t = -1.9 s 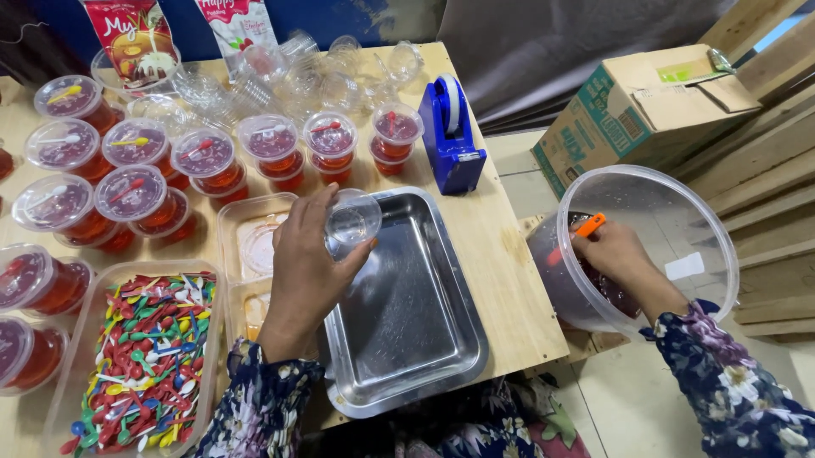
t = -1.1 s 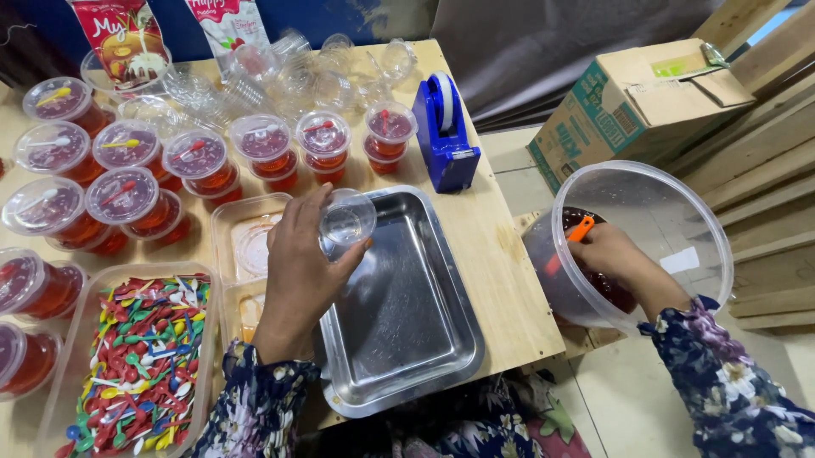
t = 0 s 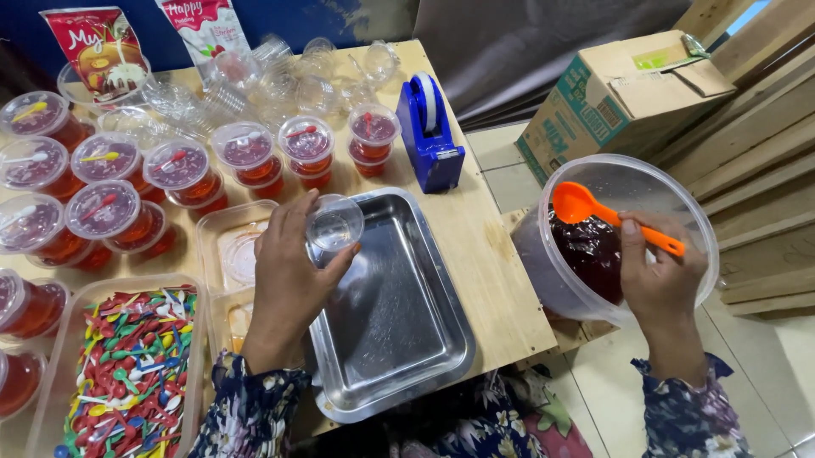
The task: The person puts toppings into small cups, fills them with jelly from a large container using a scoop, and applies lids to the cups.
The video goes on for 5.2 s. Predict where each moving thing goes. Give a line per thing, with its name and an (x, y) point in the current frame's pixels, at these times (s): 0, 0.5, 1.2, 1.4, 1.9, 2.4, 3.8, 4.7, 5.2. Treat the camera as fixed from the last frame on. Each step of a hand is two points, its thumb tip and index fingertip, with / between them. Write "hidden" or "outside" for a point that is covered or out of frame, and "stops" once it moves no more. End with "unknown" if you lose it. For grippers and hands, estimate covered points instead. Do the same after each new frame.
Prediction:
orange plastic ladle: (611, 218) (582, 237) (644, 236) (646, 238) (656, 241) (662, 242) (659, 246) (564, 179) (415, 212)
right hand: (629, 221)/(625, 215) (596, 224)/(589, 227) (682, 223)/(667, 232) (692, 222)/(676, 234) (710, 229)/(688, 240) (717, 231)/(695, 240) (708, 234)/(686, 243) (617, 159)/(607, 169) (442, 216)/(439, 212)

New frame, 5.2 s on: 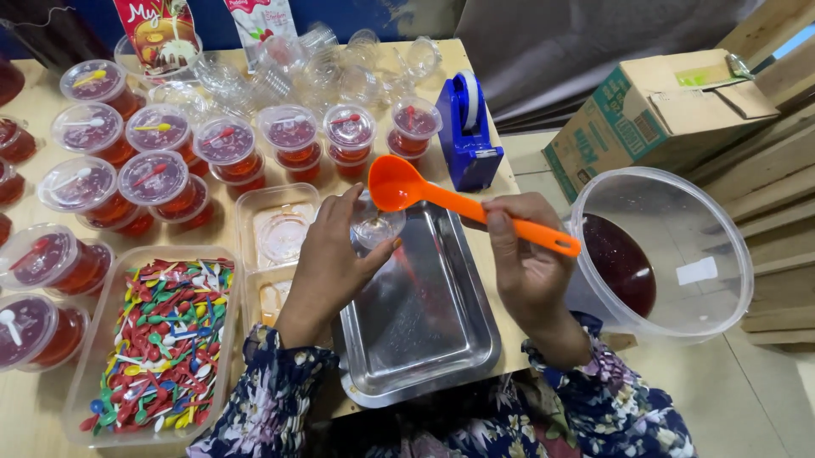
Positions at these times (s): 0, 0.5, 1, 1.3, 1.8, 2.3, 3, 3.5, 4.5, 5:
orange plastic ladle: (463, 206) (458, 224) (574, 206) (734, 222) (628, 267) (655, 261) (680, 254) (683, 252) (682, 259) (679, 258)
right hand: (491, 213)/(486, 209) (491, 236)/(484, 231) (639, 209)/(613, 207) outside/(792, 239) (643, 259)/(642, 257) (700, 246)/(681, 255) (730, 246)/(712, 254) stops

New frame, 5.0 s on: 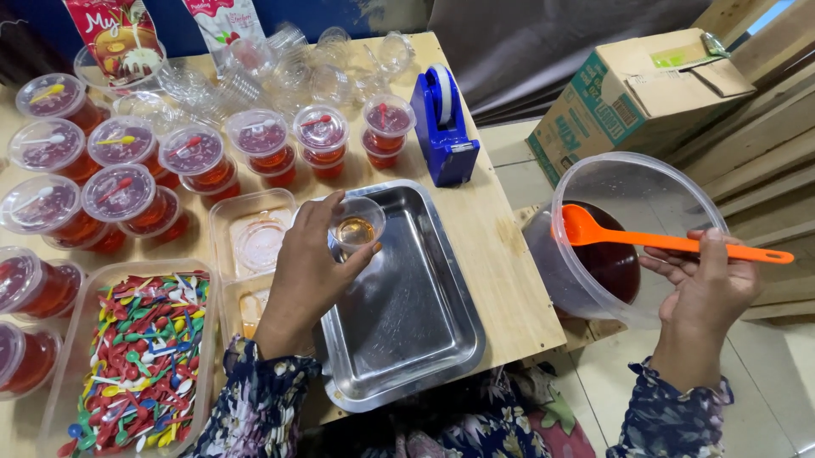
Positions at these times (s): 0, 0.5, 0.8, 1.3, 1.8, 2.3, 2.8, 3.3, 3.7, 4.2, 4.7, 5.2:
orange plastic ladle: (658, 240) (661, 240) (662, 241) (663, 241) (660, 244) (692, 206) (529, 170) (432, 200) (421, 226) (559, 196) (628, 226) (580, 243)
right hand: (710, 230)/(691, 237) (714, 229)/(693, 238) (715, 230)/(695, 238) (717, 229)/(696, 238) (712, 232)/(692, 240) (779, 209)/(752, 209) (580, 145)/(567, 159) (458, 195)/(454, 194) (444, 249)/(440, 240) (624, 195)/(610, 200) (652, 219)/(645, 223) (593, 231)/(585, 233)

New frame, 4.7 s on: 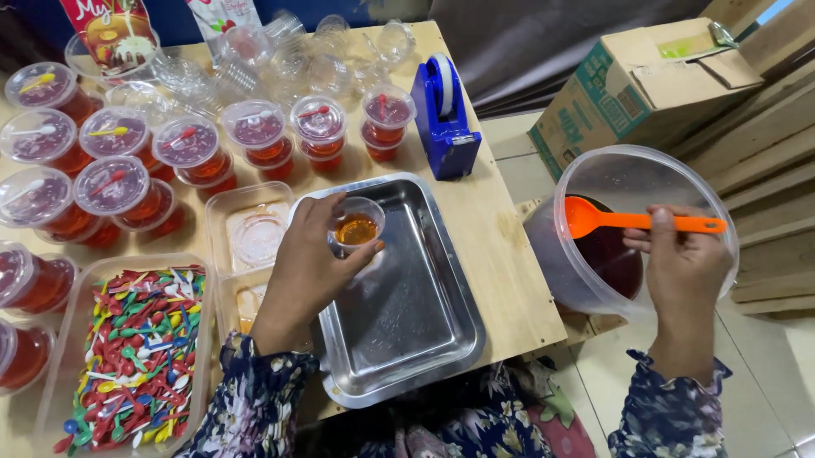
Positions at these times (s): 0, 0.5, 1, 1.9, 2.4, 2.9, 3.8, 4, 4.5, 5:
orange plastic ladle: (632, 220) (583, 237) (623, 233) (670, 237) (667, 238) (665, 239) (669, 239) (674, 239) (677, 233) (691, 230)
right hand: (657, 213)/(650, 217) (596, 225)/(588, 226) (669, 214)/(645, 225) (729, 222)/(699, 235) (727, 227)/(698, 235) (725, 232)/(697, 236) (729, 232)/(701, 237) (737, 232)/(710, 237) (741, 225)/(710, 234) (762, 229)/(735, 233)

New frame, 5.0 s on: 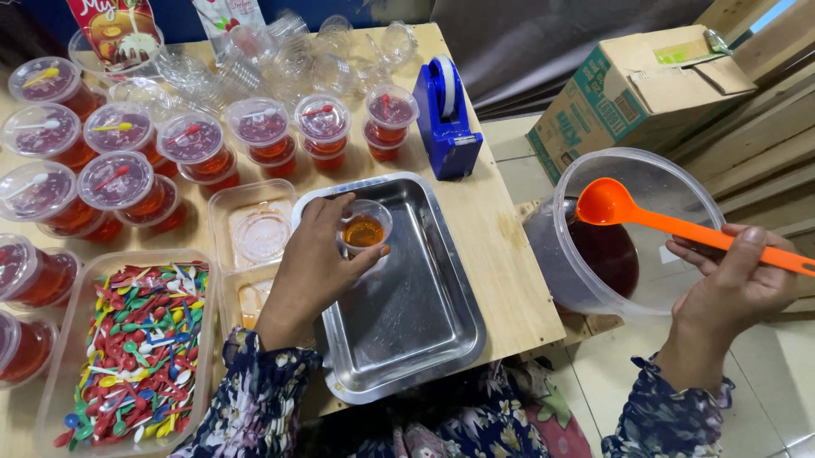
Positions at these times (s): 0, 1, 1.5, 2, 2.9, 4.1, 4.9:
orange plastic ladle: (688, 230) (680, 236) (680, 236) (681, 235) (541, 164) (487, 199) (659, 226)
left hand: (384, 248)/(355, 194) (385, 248)/(354, 193) (384, 248)/(355, 193) (385, 249)/(355, 193) (383, 245)/(345, 188) (384, 243)/(344, 181) (383, 249)/(355, 193)
right hand: (757, 230)/(730, 233) (751, 231)/(727, 238) (746, 231)/(724, 238) (752, 228)/(725, 237) (602, 137)/(584, 152) (558, 189)/(535, 191) (701, 214)/(686, 221)

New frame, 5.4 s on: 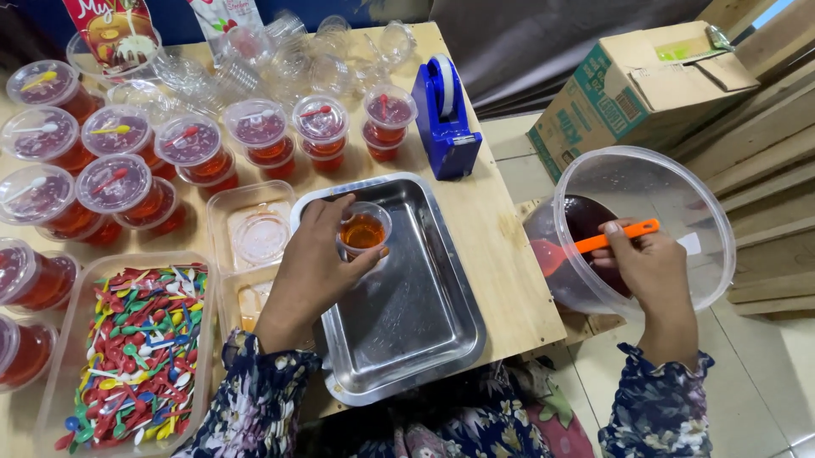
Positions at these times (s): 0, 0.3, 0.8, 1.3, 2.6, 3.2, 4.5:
orange plastic ladle: (590, 244) (605, 241) (672, 229) (689, 229) (683, 228) (683, 230) (548, 195)
right hand: (609, 226)/(602, 232) (644, 219)/(625, 230) (736, 219)/(708, 228) (755, 224)/(726, 229) (760, 224)/(727, 231) (760, 224)/(727, 232) (617, 178)/(590, 186)

